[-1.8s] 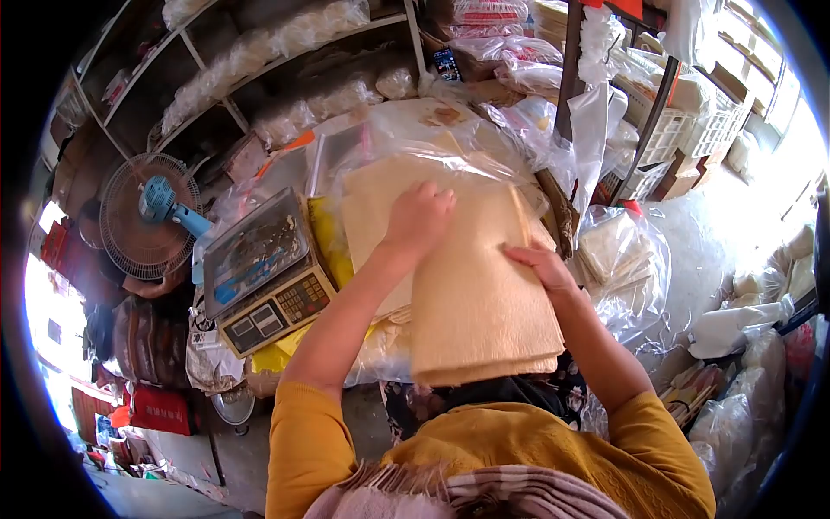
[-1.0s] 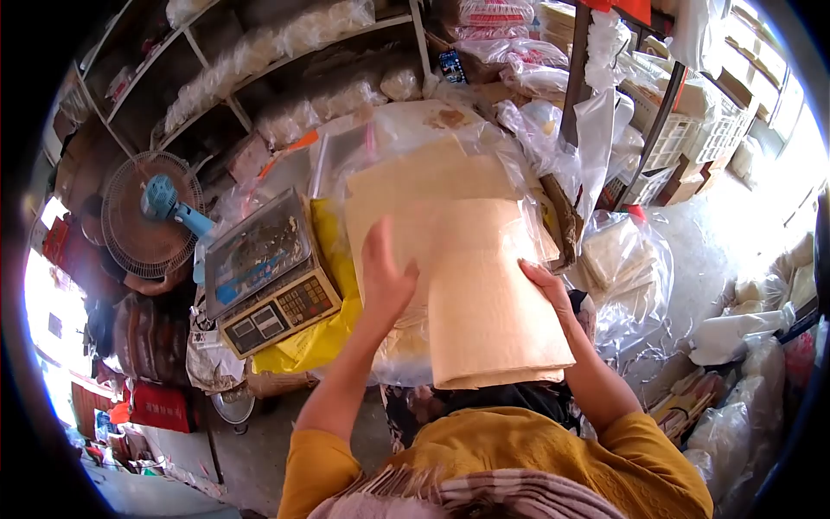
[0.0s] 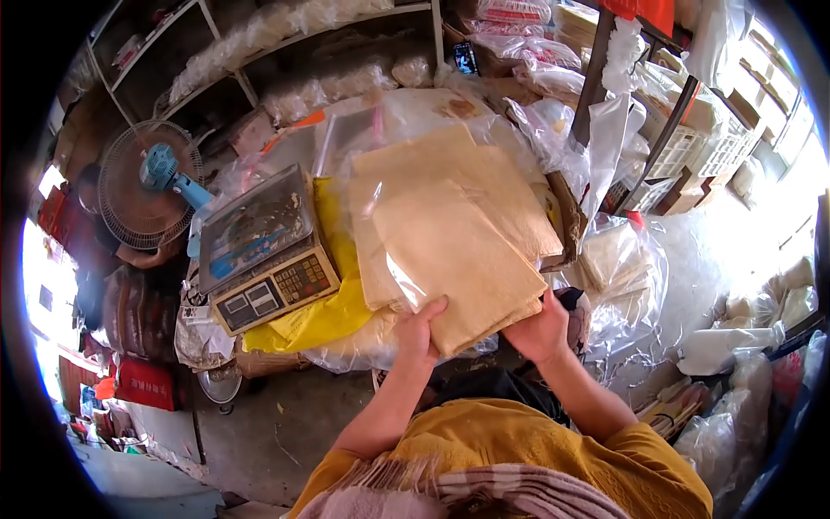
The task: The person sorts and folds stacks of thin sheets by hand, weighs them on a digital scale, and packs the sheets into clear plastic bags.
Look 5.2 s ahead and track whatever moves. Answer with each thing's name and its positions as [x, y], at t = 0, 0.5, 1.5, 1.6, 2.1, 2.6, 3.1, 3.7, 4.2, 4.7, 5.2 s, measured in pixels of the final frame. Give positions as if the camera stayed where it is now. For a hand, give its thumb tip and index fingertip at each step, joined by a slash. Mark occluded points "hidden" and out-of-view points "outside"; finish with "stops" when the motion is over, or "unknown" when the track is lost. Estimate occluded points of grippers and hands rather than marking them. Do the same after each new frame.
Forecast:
folded stack of tan sheets: [456, 266] [492, 277] [492, 226] [494, 224] [493, 146] [439, 168] stops
clear plastic bag: [441, 234] [476, 242] [495, 235] [497, 229] [507, 157] [440, 206] [440, 206] [440, 206] [440, 206] [440, 206] [446, 213]
stack of thin tan sheets: [402, 182] [402, 182] [402, 182] [401, 222] [392, 188] [301, 89] [420, 158] [443, 179] [494, 251] [588, 283] [512, 348]
left hand: [445, 300]/[438, 285] [453, 321]/[456, 306] [363, 244]/[353, 240] [359, 226]/[357, 228] [337, 148]/[331, 140] [287, 17]/[292, 1] [353, 139]/[338, 138] [398, 179]/[370, 128] [442, 203]/[430, 181] [469, 323]/[461, 272] [420, 265]/[421, 257]
right hand: [544, 287]/[513, 270] [523, 322]/[520, 304] [520, 264]/[523, 248] [520, 266]/[523, 249] [502, 210]/[501, 188] [463, 214]/[466, 199] [478, 135]/[471, 129] [490, 156]/[477, 136] [534, 223]/[521, 211] [620, 251]/[611, 237] [512, 314]/[497, 304]

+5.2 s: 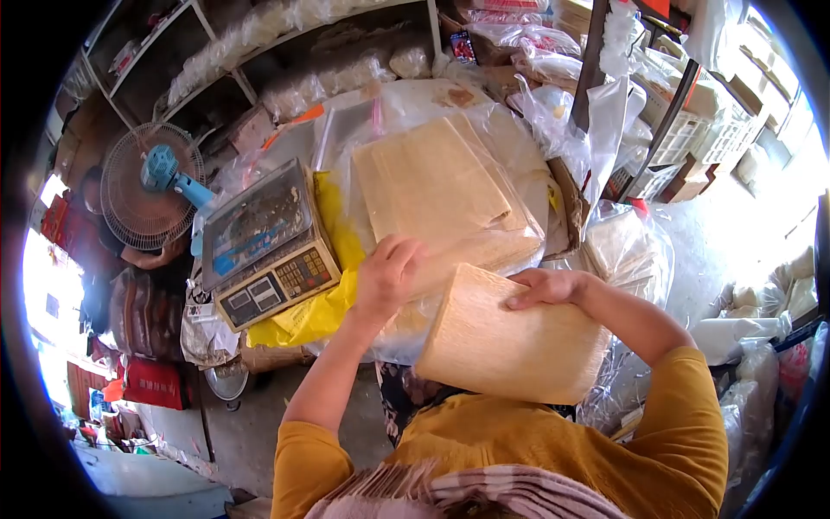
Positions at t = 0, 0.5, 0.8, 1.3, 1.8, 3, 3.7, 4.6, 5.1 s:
clear plastic bag: [444, 201] [448, 191] [448, 191] [448, 191] [441, 180] [440, 191] [444, 193] [449, 188] [450, 184]
stack of thin tan sheets: [512, 337] [483, 281] [480, 262] [492, 262] [447, 181] [442, 187] [447, 186] stops
left hand: [418, 254]/[418, 246] [419, 277]/[411, 261] [461, 305]/[463, 289] [479, 273]/[470, 245] [496, 227]/[506, 208] [412, 289]/[421, 301] [389, 273]/[402, 285] [411, 273]/[429, 244] [395, 243]/[398, 256]
right hand: [512, 302]/[498, 292] [503, 227]/[491, 231] [535, 243]/[511, 234] [525, 301]/[514, 289] [481, 198]/[471, 201] [468, 240]/[467, 235] [404, 286]/[411, 279] [563, 248]/[542, 213] [522, 205]/[526, 216]

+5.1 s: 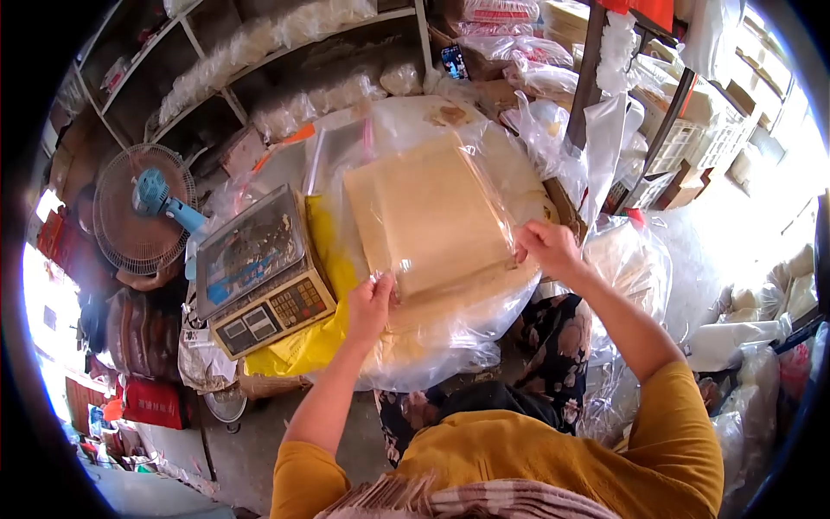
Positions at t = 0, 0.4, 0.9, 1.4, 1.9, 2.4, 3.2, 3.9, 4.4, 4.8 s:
clear plastic bag: [444, 214] [441, 216] [440, 218] [628, 322] [649, 256] [619, 246] stops
stack of thin tan sheets: [444, 214] [441, 216] [439, 218] [627, 324] [649, 256] [619, 246] stops
stack of thin tan sheets: [366, 221] [366, 221] [366, 221] [366, 221] [366, 221] [366, 221] [427, 223] [423, 229] [427, 213] [429, 206]
left hand: [389, 276]/[393, 288] [390, 274]/[386, 279] [390, 267]/[392, 261] [553, 340]/[549, 324] [502, 358]/[502, 346] [488, 370]/[492, 357] [424, 339]/[433, 325] [415, 337]/[422, 321] [417, 321]/[418, 308] [426, 289]/[423, 256]
right hand: [519, 235]/[522, 245] [511, 236]/[521, 216] [485, 221]/[488, 213] [659, 365]/[654, 345] [662, 277]/[665, 278] [454, 322]/[442, 277] [434, 288]/[445, 271] [436, 288]/[441, 275] [438, 259]/[444, 250] [439, 251]/[434, 235]

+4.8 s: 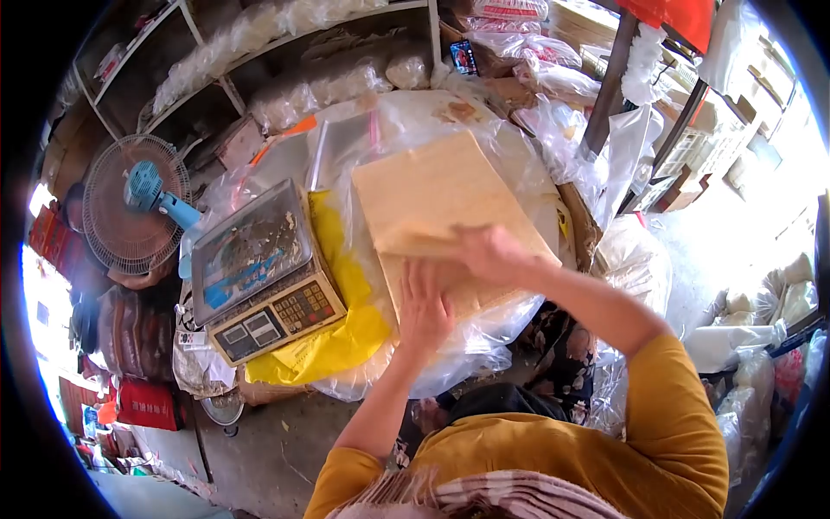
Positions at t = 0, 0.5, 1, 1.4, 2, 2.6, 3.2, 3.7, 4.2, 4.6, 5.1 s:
stack of thin tan sheets: [447, 208] [468, 48] [419, 244] [264, 245] [272, 246] [272, 246] [272, 246] [272, 246] [272, 246] [271, 252] [279, 245]
thin tan sheet: hidden [443, 228] [443, 228] [443, 228] [443, 228] [443, 228] [450, 224] [449, 189] [340, 219] [257, 247] [273, 243]
left hand: [446, 296]/[444, 262] [445, 294]/[439, 261] [338, 245]/[344, 228] [203, 315]/[198, 310] [227, 371]/[220, 366] [281, 344]/[273, 331] [408, 339]/[409, 318] [437, 304]/[433, 275] unknown
right hand: [461, 257]/[455, 239] [487, 28]/[497, 19] [492, 284]/[443, 274] [322, 219]/[300, 218] [352, 242]/[346, 230] [419, 316]/[423, 302] [435, 285]/[440, 284] [449, 183]/[452, 172] unknown

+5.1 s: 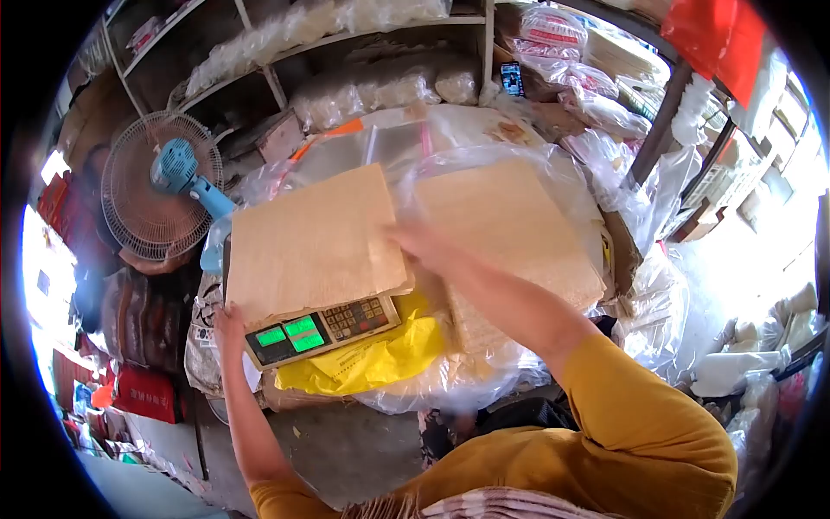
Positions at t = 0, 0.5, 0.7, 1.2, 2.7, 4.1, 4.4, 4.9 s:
stack of thin tan sheets: [318, 247] [454, 247] [498, 252] [509, 249] [510, 247] [496, 223] [588, 134] [577, 120]
thin tan sheet: [318, 244] [458, 249] [501, 253] hidden hidden hidden hidden hidden
left hand: [231, 304]/[216, 304] [369, 331]/[365, 311] [439, 310]/[434, 292] [455, 301]/[457, 285] [472, 300]/[461, 286] [490, 309]/[490, 280] [494, 310]/[496, 282] [521, 282]/[514, 270]
right hand: [380, 230]/[380, 225] [547, 232]/[543, 223] [585, 251]/[589, 235] [473, 331]/[458, 280] [487, 291]/[484, 293] [537, 212]/[527, 221] [634, 62]/[620, 59] [673, 2]/outside

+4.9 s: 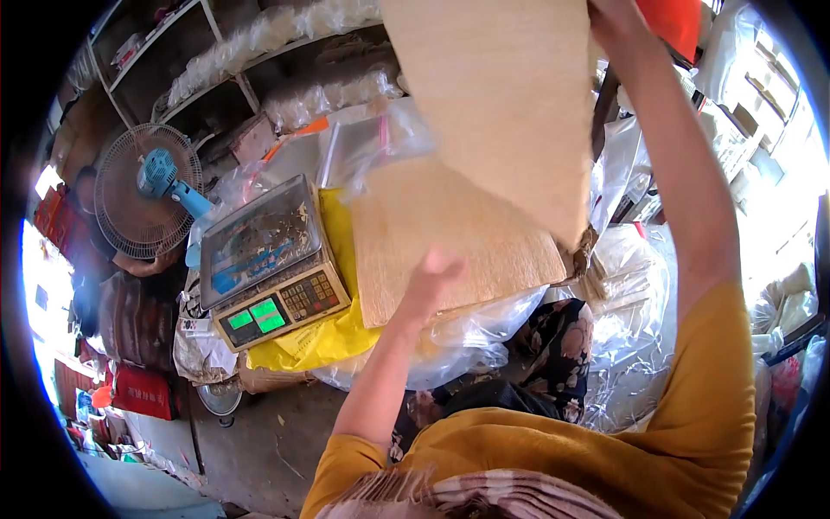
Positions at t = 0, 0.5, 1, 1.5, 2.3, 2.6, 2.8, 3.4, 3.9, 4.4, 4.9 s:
stack of thin tan sheets: [499, 97] [457, 261] [439, 156] [457, 167] [453, 200] [470, 235] [470, 229] [482, 270] [492, 273] [484, 263] [484, 263]
clear plastic bag: hidden [360, 147] [360, 147] [360, 147] [360, 147] [360, 147] [360, 147] [362, 142] [360, 140] [365, 83] [444, 166]
left hand: [447, 258]/[445, 247] [386, 280]/[378, 268] [367, 210]/[357, 194] [471, 217]/[459, 186] [428, 196]/[420, 167] [429, 192]/[424, 180] [420, 172]/[416, 166] [357, 166]/[351, 168] [344, 157]/[340, 162] [331, 89]/[332, 87] [384, 240]/[392, 232]
right hand: outside [576, 237]/[559, 238] [574, 202]/[567, 180] [501, 215]/[498, 183] [502, 221]/[502, 179] [510, 211]/[497, 191] [502, 203]/[494, 192] [499, 211]/[495, 209] [498, 212]/[495, 210] [509, 197]/[516, 185] [525, 132]/[492, 157]

